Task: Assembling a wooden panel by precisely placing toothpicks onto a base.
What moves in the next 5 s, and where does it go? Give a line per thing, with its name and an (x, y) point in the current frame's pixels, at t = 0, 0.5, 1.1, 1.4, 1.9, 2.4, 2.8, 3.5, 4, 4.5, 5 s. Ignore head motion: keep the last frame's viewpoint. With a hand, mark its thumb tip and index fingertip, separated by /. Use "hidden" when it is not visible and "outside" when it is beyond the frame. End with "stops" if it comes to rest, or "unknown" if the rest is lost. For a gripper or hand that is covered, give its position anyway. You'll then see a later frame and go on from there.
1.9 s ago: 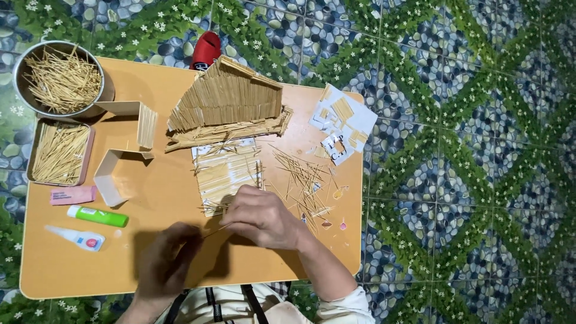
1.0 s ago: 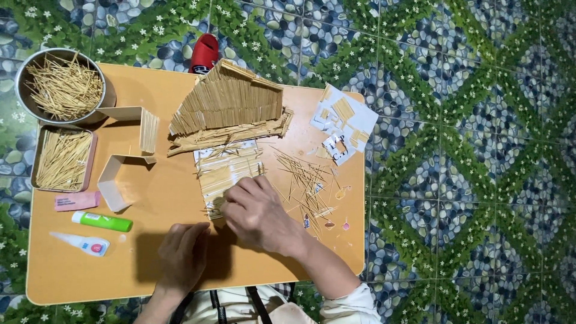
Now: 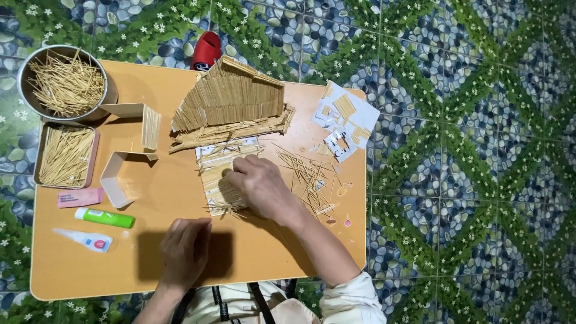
thin wooden toothpick: hidden hidden hidden hidden hidden hidden hidden hidden hidden (248, 249) (235, 228)
left hand: (207, 225)/(209, 223) (207, 224)/(209, 224) (206, 225)/(209, 226) (206, 230)/(206, 224) (236, 259)/(235, 258) (217, 248)/(215, 243) (221, 242)/(222, 235) (243, 246)/(244, 238) (248, 244)/(250, 252) (236, 244)/(235, 243) (218, 241)/(217, 233)
right hand: (240, 175)/(229, 176) (221, 172)/(227, 179) (218, 175)/(232, 176) (229, 175)/(224, 173) (241, 252)/(243, 255) (253, 239)/(253, 235) (241, 220)/(240, 216) (264, 238)/(267, 235) (258, 240)/(262, 242) (258, 251)/(259, 251) (245, 228)/(246, 228)

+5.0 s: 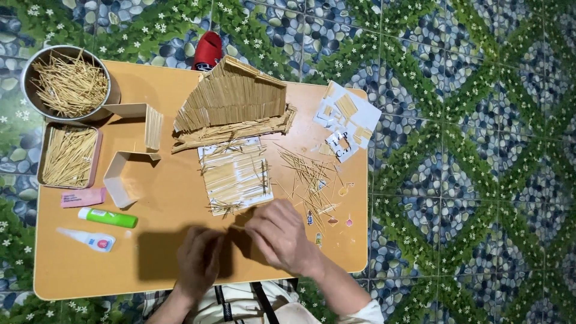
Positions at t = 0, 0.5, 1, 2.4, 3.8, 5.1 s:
right hand: (249, 228)/(250, 228) (229, 204)/(231, 203) (229, 204)/(242, 213) (228, 206)/(233, 208) (228, 208)/(230, 206) (242, 235)/(239, 235)

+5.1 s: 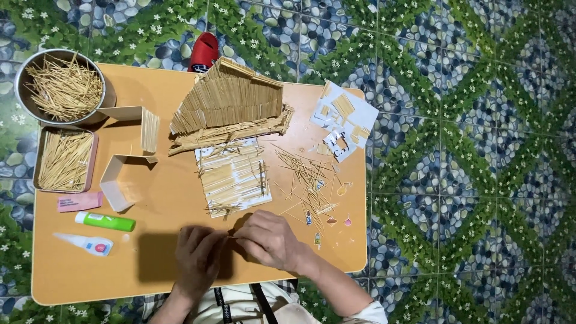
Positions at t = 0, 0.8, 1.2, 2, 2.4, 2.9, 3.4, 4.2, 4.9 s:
thin wooden toothpick: (231, 237) (225, 208) (224, 210) hidden hidden hidden hidden hidden hidden
thin wooden toothpick: hidden hidden hidden hidden hidden hidden hidden (234, 250) (220, 213)
left hand: (224, 238)/(225, 232) (222, 237)/(223, 231) (223, 236)/(223, 231) (207, 236)/(206, 230) (201, 239)/(202, 233) (216, 248)/(217, 239) (231, 273)/(232, 263) (230, 255)/(225, 244) (218, 238)/(220, 230)
right hand: (239, 237)/(236, 236) (234, 208)/(234, 208) (231, 206)/(232, 208) (244, 239)/(241, 238) (229, 269)/(229, 247) (228, 281)/(236, 280) (233, 277)/(235, 276) (246, 254)/(244, 254) (241, 217)/(228, 212)

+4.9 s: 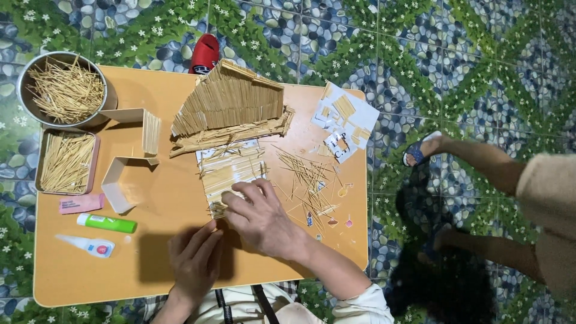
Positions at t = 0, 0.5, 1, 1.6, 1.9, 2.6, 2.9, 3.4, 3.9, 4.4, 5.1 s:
left hand: (219, 239)/(221, 231) (220, 237)/(221, 232) (218, 239)/(221, 232) (249, 245)/(247, 243) (241, 241)/(249, 241) (238, 242)/(241, 249) (237, 244)/(239, 245) (238, 268)/(242, 265) (232, 261)/(236, 261) (247, 249)/(251, 247) (247, 253)/(241, 254)
right hand: (241, 219)/(229, 214) (239, 213)/(222, 210) (246, 214)/(246, 209) (272, 235)/(268, 232) (259, 243)/(258, 237) (255, 240)/(256, 240) (259, 236)/(259, 240) (246, 279)/(247, 262) (258, 252)/(257, 256) (271, 247)/(266, 242) (263, 256)/(260, 254)

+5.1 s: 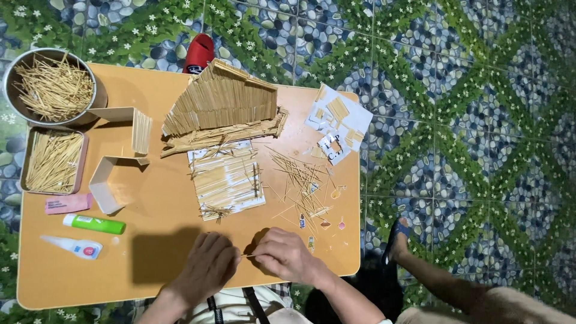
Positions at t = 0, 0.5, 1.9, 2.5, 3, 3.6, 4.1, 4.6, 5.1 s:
thin wooden toothpick: (247, 256) (225, 213) (222, 208) hidden hidden hidden hidden hidden hidden
thin wooden toothpick: hidden hidden hidden hidden (246, 246) (233, 244) (222, 211) (219, 213) hidden
left hand: (240, 254)/(234, 255) (211, 240)/(213, 225) (211, 241)/(217, 220) (216, 244)/(222, 233) (243, 250)/(242, 242) (227, 246)/(226, 242) (223, 243)/(224, 233) stops
right hand: (256, 257)/(253, 255) (234, 222)/(233, 220) (232, 209)/(232, 207) (290, 221)/(293, 218) (260, 244)/(257, 248) (240, 240)/(241, 242) (228, 210)/(230, 211) (225, 207)/(227, 208) (221, 209)/(225, 210)

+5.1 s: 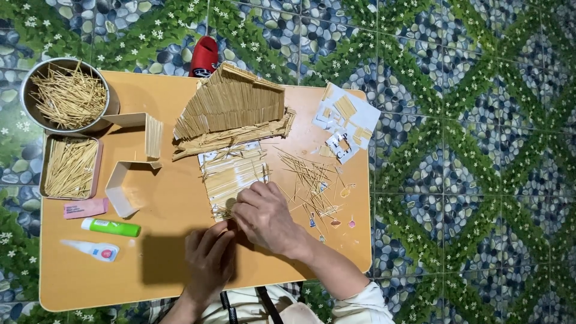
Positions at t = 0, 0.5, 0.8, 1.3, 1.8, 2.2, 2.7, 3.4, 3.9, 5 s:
thin wooden toothpick: hidden hidden hidden hidden hidden (249, 246) (245, 248) (238, 217) hidden hidden
left hand: (233, 240)/(233, 234) (235, 242)/(232, 233) (233, 242)/(236, 234) (248, 244)/(247, 237) (247, 245)/(246, 244) (247, 251)/(249, 244) (232, 245)/(235, 246) (216, 242)/(222, 239) (231, 247)/(232, 241) (234, 245)/(236, 244)
right hand: (232, 209)/(235, 211) (228, 213)/(232, 209) (272, 206)/(277, 202) (290, 215)/(282, 216) (252, 240)/(255, 240) (248, 249)/(250, 244) (254, 252)/(253, 248) (244, 227)/(248, 228) (253, 242)/(249, 244) (248, 246)/(250, 246)

